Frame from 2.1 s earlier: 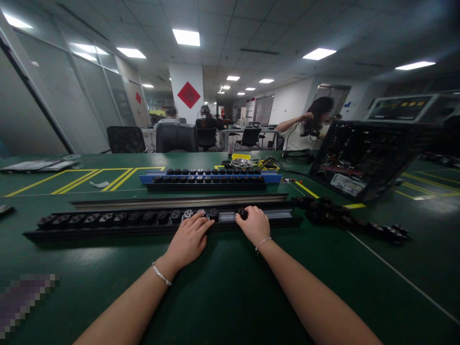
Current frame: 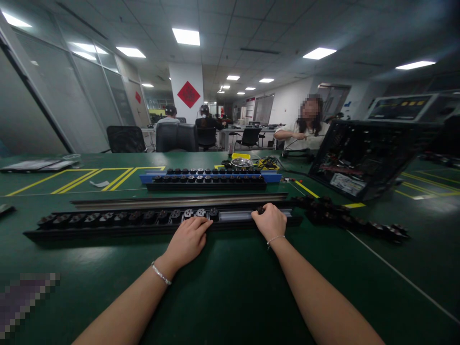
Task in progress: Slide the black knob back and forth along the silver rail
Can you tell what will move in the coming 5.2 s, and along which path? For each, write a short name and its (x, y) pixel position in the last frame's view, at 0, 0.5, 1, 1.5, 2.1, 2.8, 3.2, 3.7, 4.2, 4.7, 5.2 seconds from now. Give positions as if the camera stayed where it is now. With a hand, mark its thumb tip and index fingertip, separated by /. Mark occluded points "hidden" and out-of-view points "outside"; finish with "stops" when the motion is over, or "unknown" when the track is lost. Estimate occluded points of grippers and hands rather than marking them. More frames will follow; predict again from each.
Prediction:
black knob-like socket module: (261, 211) (265, 211) (272, 209) (275, 210) (282, 210) (293, 209) (297, 209) (303, 210) (313, 210) stops
right hand: (258, 212)/(262, 211) (262, 212)/(266, 211) (269, 210)/(274, 209) (271, 211)/(276, 209) (278, 211)/(283, 208) (288, 210)/(294, 207) (291, 209)/(298, 207) (296, 210)/(303, 207) (305, 211)/(312, 209) (305, 212)/(312, 209) (308, 212)/(310, 207)

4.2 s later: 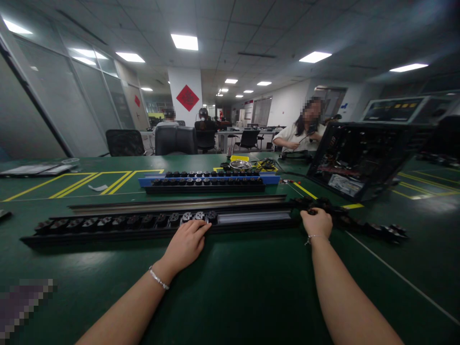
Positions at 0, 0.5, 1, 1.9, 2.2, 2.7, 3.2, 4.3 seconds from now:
black knob-like socket module: (212, 216) (212, 216) (212, 216) (212, 216) (213, 216) (215, 216) (220, 216) (231, 215)
right hand: (304, 212)/(311, 210) (304, 214)/(311, 210) (307, 214)/(309, 209) (241, 211)/(239, 209) (210, 220)/(216, 211) (212, 219)/(216, 214) (218, 218)/(221, 215) (229, 218)/(231, 215)

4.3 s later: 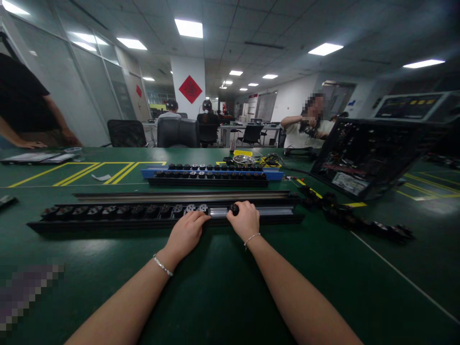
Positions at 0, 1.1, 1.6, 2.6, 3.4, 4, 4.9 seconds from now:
black knob-like socket module: (234, 209) (246, 208) (254, 208) (266, 207) (278, 206) (285, 207) (297, 206)
right hand: (232, 211)/(234, 209) (244, 210)/(246, 208) (251, 211)/(253, 208) (262, 210)/(264, 207) (273, 208)/(276, 205) (280, 208)/(285, 205) (291, 208)/(299, 204)

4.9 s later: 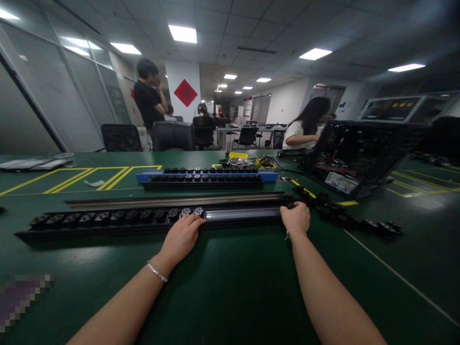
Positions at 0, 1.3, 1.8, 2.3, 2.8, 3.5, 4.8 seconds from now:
black knob-like socket module: (291, 206) (313, 216) (312, 220) stops
black knob-like socket module: (198, 211) (198, 211) (198, 211) (199, 213) (202, 212) (208, 212) (218, 211)
left hand: (196, 227)/(205, 221) (194, 227)/(201, 224) (190, 225)/(194, 228) stops
right hand: (285, 208)/(293, 204) (304, 212)/(312, 208) (231, 209)/(229, 201) (196, 217)/(201, 209) (200, 216)/(204, 209) (207, 215)/(211, 209) (216, 214)/(219, 210)

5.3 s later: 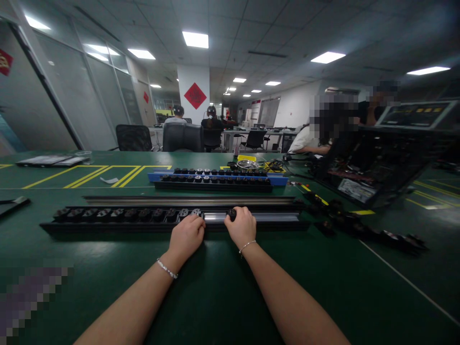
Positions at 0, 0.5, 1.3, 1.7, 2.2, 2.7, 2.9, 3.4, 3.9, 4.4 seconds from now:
black knob-like socket module: (232, 214) (238, 213) (242, 215) (248, 215) (252, 214) (252, 216) (252, 215) (253, 215) (255, 215) (261, 215)
left hand: (200, 225)/(203, 229) (200, 225)/(205, 226) (204, 229)/(214, 221) stops
right hand: (230, 216)/(233, 212) (234, 216)/(237, 211) (240, 216)/(242, 215) (245, 216)/(248, 215) (248, 215)/(252, 212) (249, 215)/(252, 214) (249, 215)/(251, 214) (248, 215)/(252, 215) (250, 215)/(254, 215) (258, 215)/(261, 216)

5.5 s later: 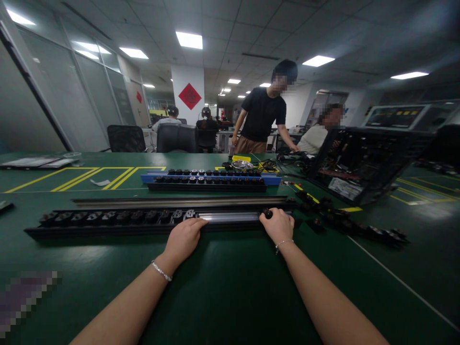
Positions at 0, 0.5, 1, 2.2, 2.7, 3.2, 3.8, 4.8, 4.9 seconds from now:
black knob-like socket module: (268, 214) (269, 213) (270, 214) (275, 213) (282, 213) (282, 214) (288, 213) (300, 213) (300, 213)
right hand: (264, 214)/(268, 214) (265, 214)/(268, 215) (266, 214)/(269, 215) (270, 214)/(274, 215) (277, 214)/(281, 212) (277, 214)/(282, 212) (283, 214)/(287, 212) (294, 213)/(299, 212) (295, 213)/(300, 212)

